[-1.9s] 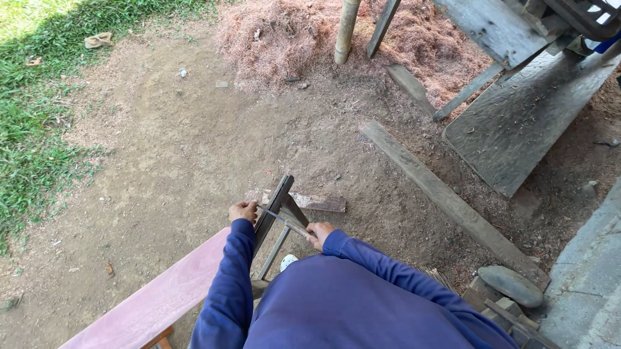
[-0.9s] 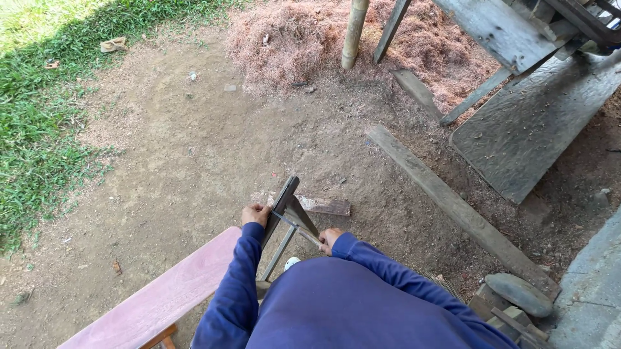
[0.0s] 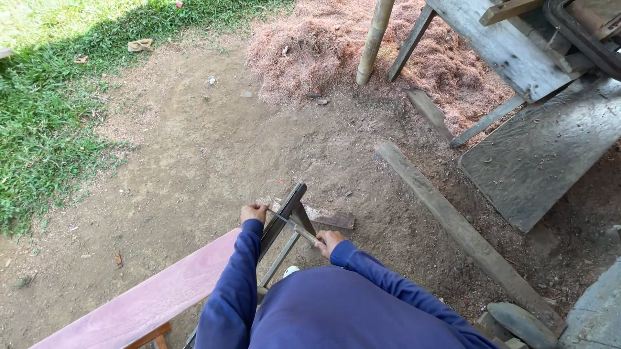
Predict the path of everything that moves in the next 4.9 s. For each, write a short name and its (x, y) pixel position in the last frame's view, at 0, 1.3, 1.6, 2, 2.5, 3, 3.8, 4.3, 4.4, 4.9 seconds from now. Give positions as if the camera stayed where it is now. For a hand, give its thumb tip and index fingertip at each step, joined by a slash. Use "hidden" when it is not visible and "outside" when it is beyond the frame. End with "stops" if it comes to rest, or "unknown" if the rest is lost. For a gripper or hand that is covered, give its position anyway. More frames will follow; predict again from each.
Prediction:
right hand: (316, 244)/(318, 239) (408, 100)/(456, 48) (318, 213)/(320, 195) (316, 241)/(319, 234) (315, 237)/(318, 235) (382, 125)/(416, 76) (317, 232)/(320, 223) (324, 241)/(323, 237) stops

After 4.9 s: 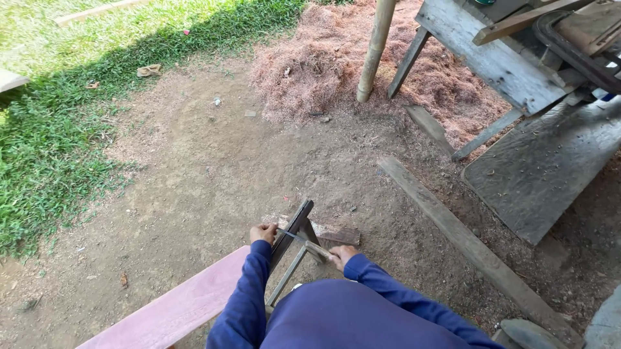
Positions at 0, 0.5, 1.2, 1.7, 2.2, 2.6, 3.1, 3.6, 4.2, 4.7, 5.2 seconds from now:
right hand: (329, 256)/(329, 251) (331, 260)/(330, 256) (330, 262)/(330, 258) (330, 259)/(331, 255) (329, 264)/(331, 262) (335, 260)/(337, 262) (337, 260)/(339, 263) (330, 256)/(335, 260) (322, 264)/(326, 267) (320, 266)/(324, 269) (329, 274)/(333, 270)

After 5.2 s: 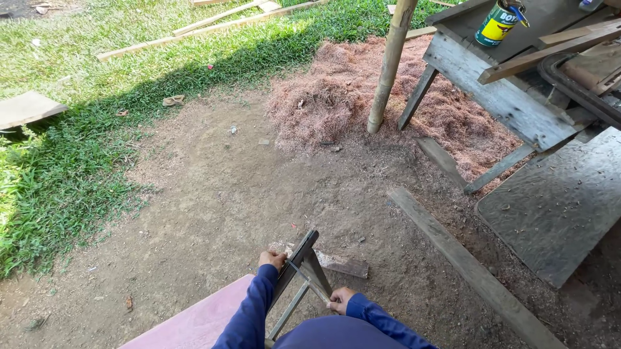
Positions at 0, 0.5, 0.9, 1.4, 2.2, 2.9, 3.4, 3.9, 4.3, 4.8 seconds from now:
metal file with wooden handle: (308, 281) (306, 270) (315, 273) (314, 269) (314, 269) (310, 268) (314, 269) stops
left hand: (288, 251)/(283, 260) (288, 243)/(285, 249) (293, 246)/(289, 252) (293, 243)/(286, 248) (292, 241)/(287, 247) (289, 242)/(283, 246) (292, 242)/(287, 248) stops
right hand: (326, 307)/(331, 303) (325, 295)/(330, 297) (333, 297)/(337, 296) (334, 292)/(338, 290) (333, 288)/(337, 290) (329, 292)/(334, 292) (333, 292)/(337, 293) (331, 290)/(335, 289) (332, 290)/(335, 289) (335, 298)/(339, 296)

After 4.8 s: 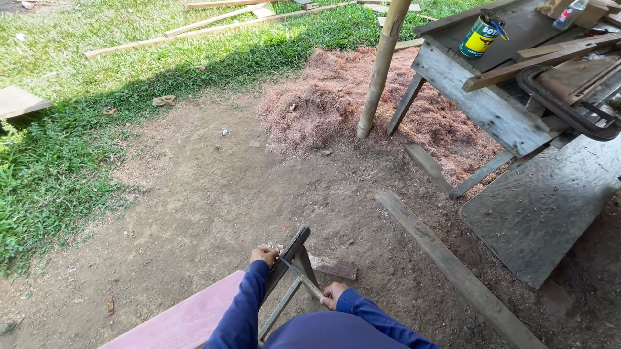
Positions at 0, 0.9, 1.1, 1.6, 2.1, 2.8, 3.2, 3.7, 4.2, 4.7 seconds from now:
right hand: (320, 302)/(324, 300) (316, 295)/(320, 294) (314, 290)/(317, 290) (313, 289)/(317, 291) (318, 300)/(321, 299) (315, 295)/(319, 294) (319, 301)/(324, 300) stops

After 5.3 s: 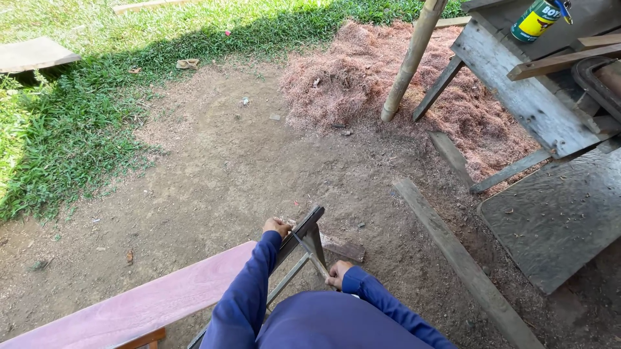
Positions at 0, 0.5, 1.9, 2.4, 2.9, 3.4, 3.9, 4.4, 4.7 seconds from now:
right hand: (326, 282)/(331, 282) (328, 285)/(334, 283) (324, 267)/(329, 266) (328, 273)/(331, 274) (330, 280)/(335, 284) (332, 279)/(338, 280) (333, 279)/(340, 279) (329, 275)/(335, 277) (326, 267)/(333, 268)

